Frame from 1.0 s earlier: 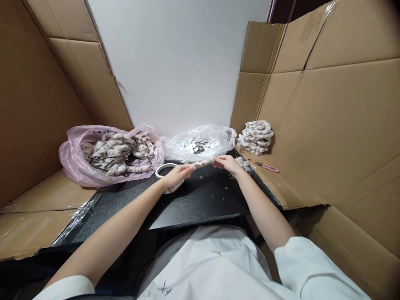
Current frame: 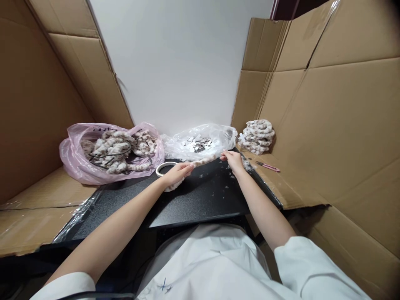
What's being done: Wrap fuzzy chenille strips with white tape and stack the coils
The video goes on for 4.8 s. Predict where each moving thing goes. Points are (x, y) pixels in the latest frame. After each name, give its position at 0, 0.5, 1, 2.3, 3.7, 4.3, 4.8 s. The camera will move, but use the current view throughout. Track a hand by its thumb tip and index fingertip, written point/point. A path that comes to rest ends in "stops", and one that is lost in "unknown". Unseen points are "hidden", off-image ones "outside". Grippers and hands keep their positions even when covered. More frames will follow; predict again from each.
fuzzy white and brown chenille strip: (196, 163) (196, 163) (197, 164) (174, 167) stops
left hand: (195, 166)/(188, 173) (196, 165)/(188, 173) (196, 166)/(189, 173) (178, 152)/(176, 160) stops
right hand: (221, 149)/(221, 154) (221, 151)/(222, 151) (220, 152)/(221, 151) (220, 174)/(220, 164) (184, 186)/(185, 172) (228, 154)/(223, 159) (229, 153)/(222, 155)

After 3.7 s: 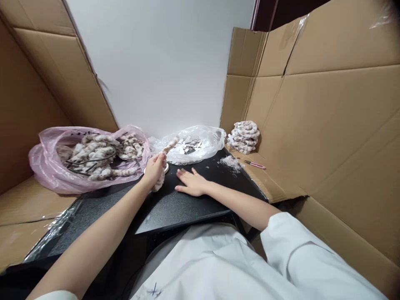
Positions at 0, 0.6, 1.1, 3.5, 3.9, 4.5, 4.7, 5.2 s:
fuzzy white and brown chenille strip: (161, 169) (161, 170) (163, 169) hidden (165, 164) (190, 168) (192, 171) (181, 183)
right hand: (175, 188)/(176, 175) (218, 155)/(213, 160) (219, 154)/(212, 156) unknown

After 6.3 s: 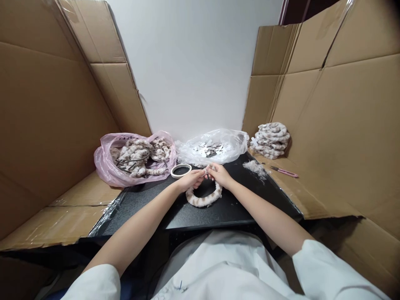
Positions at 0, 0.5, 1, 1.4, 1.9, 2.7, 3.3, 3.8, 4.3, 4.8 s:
fuzzy white and brown chenille strip: (204, 201) (204, 201) (205, 200) (210, 187) (203, 206) (203, 208) (203, 209) (202, 201) (191, 171) (184, 188)
left hand: (208, 171)/(206, 178) (207, 169)/(205, 176) (207, 169)/(205, 176) (207, 169)/(201, 177) (210, 170)/(204, 176) (207, 170)/(207, 176) (208, 169)/(205, 177) (189, 151)/(187, 160) (142, 139)/(142, 146) (173, 149)/(174, 157)
right hand: (205, 168)/(207, 171) (205, 170)/(206, 170) (207, 168)/(210, 167) (220, 154)/(222, 155) (207, 168)/(208, 166) (206, 168)/(207, 166) (205, 171)/(203, 170) (182, 189)/(187, 189) (223, 181)/(226, 188) (220, 168)/(222, 169)

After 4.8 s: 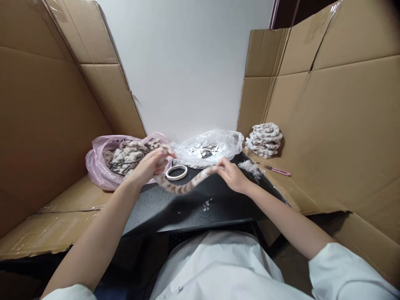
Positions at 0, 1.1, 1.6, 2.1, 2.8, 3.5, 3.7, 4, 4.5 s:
fuzzy white and brown chenille strip: (179, 189) (141, 197) (151, 189) (158, 188) (177, 184) (195, 185) (199, 190) (199, 193) (194, 193)
left hand: (167, 151)/(168, 159) (143, 168)/(141, 176) (151, 162)/(149, 169) (159, 162)/(158, 168) (182, 159)/(180, 166) (200, 159)/(197, 166) (207, 164)/(206, 165) (206, 166)/(202, 170) (204, 170)/(201, 175)
right hand: (215, 168)/(217, 169) (222, 189)/(218, 178) (216, 169)/(207, 165) (228, 172)/(224, 167) (205, 178)/(197, 182) (208, 154)/(204, 158) (209, 154)/(206, 157) (203, 161)/(201, 164) (206, 168)/(208, 166)

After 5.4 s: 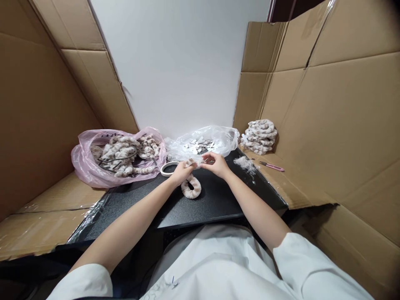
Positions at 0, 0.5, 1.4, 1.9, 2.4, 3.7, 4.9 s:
fuzzy white and brown chenille strip: (191, 187) (192, 189) (193, 189) (188, 182) (189, 185) (204, 163) (186, 194)
left hand: (198, 164)/(193, 169) (199, 165)/(193, 171) (200, 163)/(193, 169) (203, 165)/(196, 171) (202, 164)/(202, 170) (177, 151)/(172, 159) (137, 198)/(135, 190)
right hand: (199, 167)/(200, 159) (198, 168)/(200, 166) (196, 165)/(199, 165) (216, 147)/(218, 149) (211, 151)/(211, 152) (243, 138)/(243, 148) (232, 187)/(230, 183)

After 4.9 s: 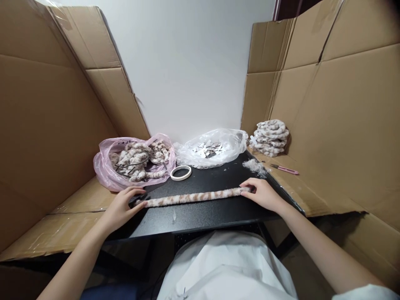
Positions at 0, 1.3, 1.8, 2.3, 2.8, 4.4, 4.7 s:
fuzzy white and brown chenille strip: (195, 197) (191, 197) (182, 199) (173, 201) stops
left hand: (149, 201)/(148, 194) (185, 206)/(184, 188) (228, 182)/(227, 185) (213, 168)/(211, 174) (210, 166)/(208, 175) (209, 174)/(212, 174) (210, 171)/(210, 173)
right hand: (241, 192)/(239, 187) (251, 176)/(246, 165) (246, 174)/(239, 168) (241, 183)/(237, 171) (227, 177)/(226, 169) (213, 159)/(211, 157) (213, 144)/(211, 142)

